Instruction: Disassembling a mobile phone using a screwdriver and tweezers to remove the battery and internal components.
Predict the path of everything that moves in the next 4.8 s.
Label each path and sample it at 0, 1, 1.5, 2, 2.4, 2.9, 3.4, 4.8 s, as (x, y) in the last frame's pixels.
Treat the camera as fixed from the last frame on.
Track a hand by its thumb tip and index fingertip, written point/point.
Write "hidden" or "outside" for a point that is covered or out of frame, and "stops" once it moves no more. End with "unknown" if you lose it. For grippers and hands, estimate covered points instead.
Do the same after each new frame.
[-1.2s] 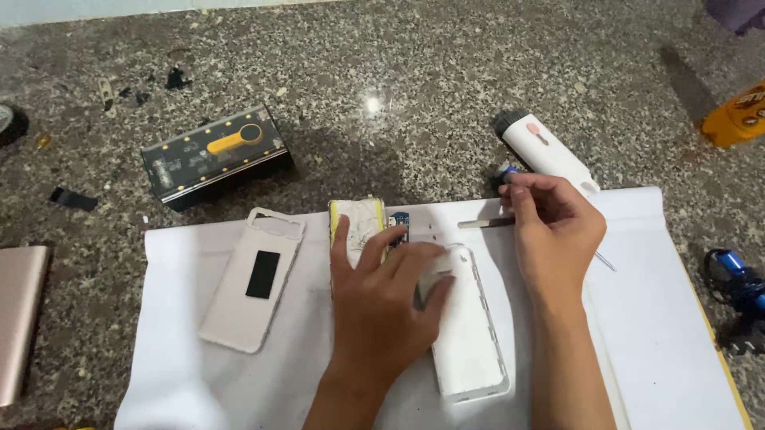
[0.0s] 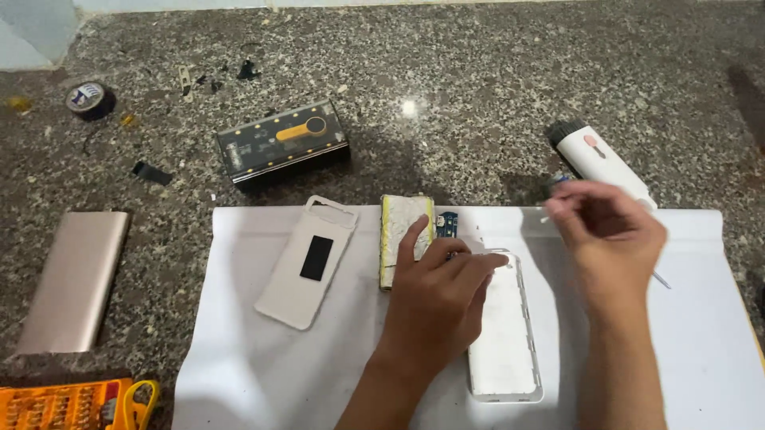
silver battery with yellow edges: (406, 241) (411, 235) (409, 235) (423, 229) (425, 234) (428, 234) (430, 246) (437, 236)
metal tweezers: (555, 217) (540, 208) (492, 222) (484, 217) (470, 238) (472, 221) (517, 215) (501, 227)
left hand: (486, 267)/(503, 262) (433, 240)/(409, 202) (430, 235)/(391, 200) (432, 239)/(392, 184) (423, 231)/(383, 183) (423, 231)/(390, 189) (394, 218)/(386, 183) (411, 224)/(457, 188)
right hand: (552, 205)/(563, 191) (548, 215)/(561, 201) (482, 227)/(500, 219) (482, 225)/(492, 210) (479, 241)/(485, 235) (479, 233)/(479, 224) (516, 228)/(522, 204) (509, 240)/(514, 222)

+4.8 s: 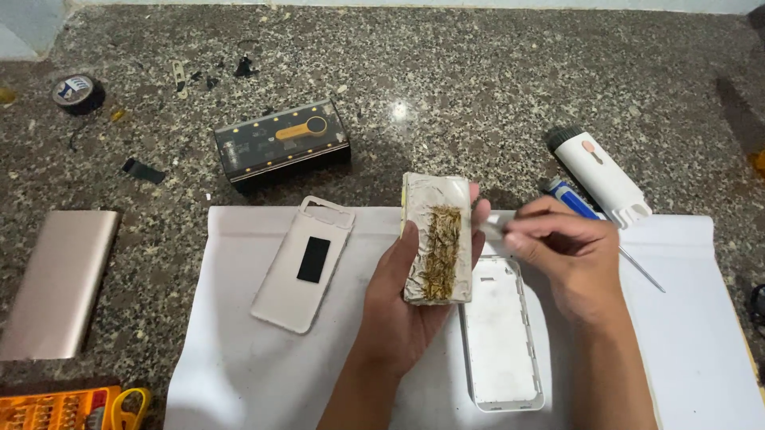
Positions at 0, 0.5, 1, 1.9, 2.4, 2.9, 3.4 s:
silver battery with yellow edges: (438, 238) (395, 218) (394, 218) (401, 228) stops
metal tweezers: (500, 229) (549, 203) (560, 216) (567, 227) (565, 228) (565, 223) hidden
left hand: (414, 225)/(459, 189) (388, 221)/(393, 189) (406, 227)/(403, 200) (402, 242)/(392, 190) (344, 237)/(304, 197) (402, 225)/(386, 193) (456, 267)/(464, 224)
right hand: (508, 243)/(513, 225) (552, 209)/(555, 197) (579, 230)/(561, 217) (596, 213)/(594, 206) (602, 215)/(600, 204) (584, 217)/(587, 201) (486, 252)/(485, 221)

